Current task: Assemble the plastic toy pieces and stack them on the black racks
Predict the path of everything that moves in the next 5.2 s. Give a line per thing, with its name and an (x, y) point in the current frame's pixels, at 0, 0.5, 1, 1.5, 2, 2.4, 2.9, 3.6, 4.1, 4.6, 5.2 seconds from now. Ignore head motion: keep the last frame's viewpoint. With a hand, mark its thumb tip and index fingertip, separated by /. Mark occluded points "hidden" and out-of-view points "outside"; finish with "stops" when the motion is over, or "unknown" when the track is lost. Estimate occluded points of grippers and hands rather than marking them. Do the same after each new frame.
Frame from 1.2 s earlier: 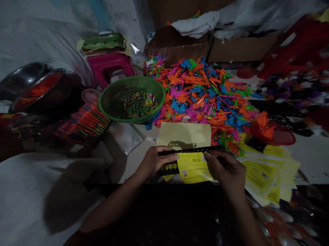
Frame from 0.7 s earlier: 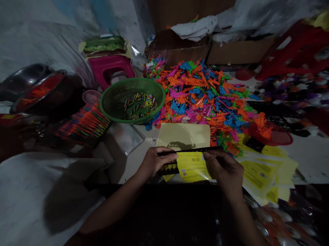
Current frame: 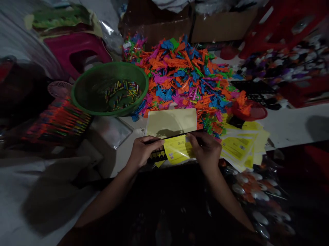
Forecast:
black plastic rack: (174, 147) (175, 147) (174, 144) (155, 131) (138, 146) (148, 143) stops
yellow printed label: (178, 149) (177, 149) (175, 145) (155, 129) hidden hidden hidden hidden hidden hidden hidden
pale yellow backing sheet: (171, 123) (171, 123) (171, 123) (171, 123) (171, 128) (230, 129) (316, 173) (284, 181) hidden hidden hidden
pale yellow backing sheet: hidden hidden hidden hidden hidden hidden (252, 141) (249, 137) (250, 144) (253, 154) hidden
left hand: (166, 140)/(163, 141) (165, 141)/(163, 142) (163, 139)/(160, 141) (136, 133)/(137, 135) (139, 162)/(139, 157) (198, 134)/(196, 130) (251, 160)/(249, 147) (234, 141)/(228, 144) (234, 151)/(237, 147) (232, 161)/(239, 152) (166, 148)/(169, 140)
right hand: (190, 135)/(189, 134) (189, 135)/(187, 133) (191, 132)/(197, 124) (152, 172)/(146, 161) (192, 125)/(195, 128) (252, 155)/(247, 147) outside (308, 194)/(302, 190) (263, 145)/(262, 143) (275, 151)/(273, 147) (213, 156)/(207, 152)

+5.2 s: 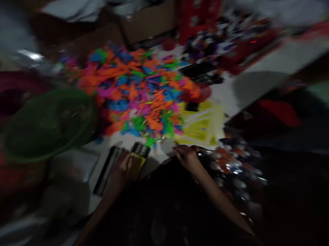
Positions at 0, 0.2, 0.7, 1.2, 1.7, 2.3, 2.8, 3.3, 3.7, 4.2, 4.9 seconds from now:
black plastic rack: (107, 169) (103, 169) (94, 174) (96, 169) (67, 176) (61, 197) stops
black plastic rack with yellow label: (136, 163) (136, 163) (123, 167) (128, 163) (128, 163) (128, 163) (128, 163) (124, 170) (126, 166) (120, 169) (120, 169)
green plastic toy piece: hidden hidden hidden hidden hidden hidden (105, 152) (98, 159) (121, 172) (106, 149) (111, 148)
green plastic toy piece: hidden hidden hidden hidden hidden (145, 132) (137, 135) (139, 134) (138, 143) (123, 137) (124, 139)
left hand: (130, 162)/(131, 152) (120, 176)/(111, 165) (119, 176)/(111, 168) (119, 171)/(109, 163) (95, 179)/(92, 176) (134, 140)/(134, 141) (114, 157)/(112, 156) (107, 161)/(108, 160) (122, 177)/(121, 174) (111, 154)/(109, 152) (112, 153)/(113, 154)
right hand: (175, 151)/(170, 148) (148, 160)/(145, 156) (125, 166)/(120, 163) (151, 151)/(157, 150) (144, 155)/(149, 157) (134, 145)/(141, 143) (131, 146)/(137, 144) (129, 142)/(133, 140) (133, 152)/(137, 149) (121, 146)/(125, 144) (125, 146)/(127, 144)

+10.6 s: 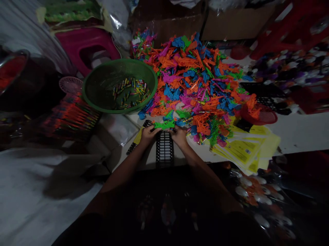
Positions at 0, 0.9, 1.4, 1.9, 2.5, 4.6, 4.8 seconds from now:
orange plastic toy piece: hidden (170, 136) (152, 161) (202, 163) (196, 147) (173, 130) (172, 128)
pink plastic toy piece: hidden hidden (196, 131) (184, 140) (191, 137) stops
blue plastic toy piece: hidden hidden (183, 130) (183, 130) (183, 130) (158, 130) (159, 128)
right hand: (169, 129)/(169, 129) (178, 144)/(176, 138) (161, 159)/(159, 151) (196, 158)/(192, 146) (197, 146)/(196, 139) (173, 133)/(172, 132) (172, 132)/(173, 132)

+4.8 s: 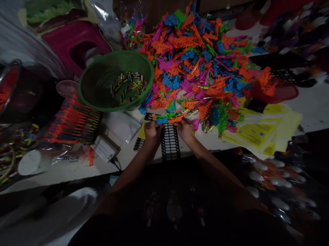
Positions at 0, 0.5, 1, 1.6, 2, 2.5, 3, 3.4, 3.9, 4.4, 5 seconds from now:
blue plastic toy piece: hidden hidden hidden hidden hidden hidden hidden (187, 121) (192, 122) (196, 122) (194, 123)
orange plastic toy piece: hidden hidden hidden hidden hidden hidden hidden (204, 105) (209, 109) (216, 110) (219, 120)
left hand: (162, 126)/(159, 126) (163, 124)/(160, 126) (162, 123)/(161, 126) (161, 123)/(160, 125) (162, 123)/(160, 125) (166, 130)/(163, 130) (184, 132)/(186, 131) (191, 131)/(190, 131) (188, 132)/(186, 131) (190, 136)/(188, 127) (185, 139)/(183, 133)
right hand: (176, 123)/(176, 123) (175, 123)/(177, 122) (175, 122)/(176, 121) (174, 123)/(174, 121) (172, 122)/(174, 121) (188, 114)/(186, 112) (187, 117)/(191, 118) (191, 110)/(197, 113) (210, 120)/(213, 121) (206, 126)/(207, 124) (207, 130)/(208, 127)

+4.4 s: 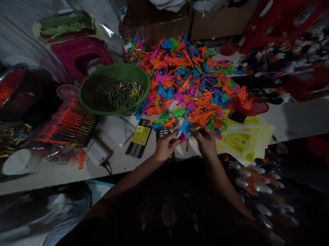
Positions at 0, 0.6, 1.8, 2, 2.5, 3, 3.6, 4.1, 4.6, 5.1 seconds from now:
blue plastic toy piece: (185, 128) (183, 129) (157, 130) (157, 129) (156, 129) (157, 130) (155, 129) stops
orange plastic toy piece: (201, 118) (202, 126) (172, 128) (171, 127) (170, 127) (171, 127) (169, 127) (169, 127) stops
left hand: (179, 140)/(179, 132) (175, 142)/(174, 137) (157, 134)/(156, 135) (158, 134)/(156, 135) (159, 132)/(156, 134) (158, 132)/(157, 131) (158, 132)/(154, 134) (160, 132)/(155, 134) (159, 131)/(154, 135) (178, 146)/(176, 147)
right hand: (193, 131)/(194, 129) (193, 134)/(194, 132) (170, 132)/(171, 132) (170, 131)/(172, 130) (170, 131)/(172, 131) (170, 131)/(171, 130) (170, 131)/(170, 129) (169, 131)/(170, 131) (168, 130)/(168, 128) (193, 132)/(195, 135)

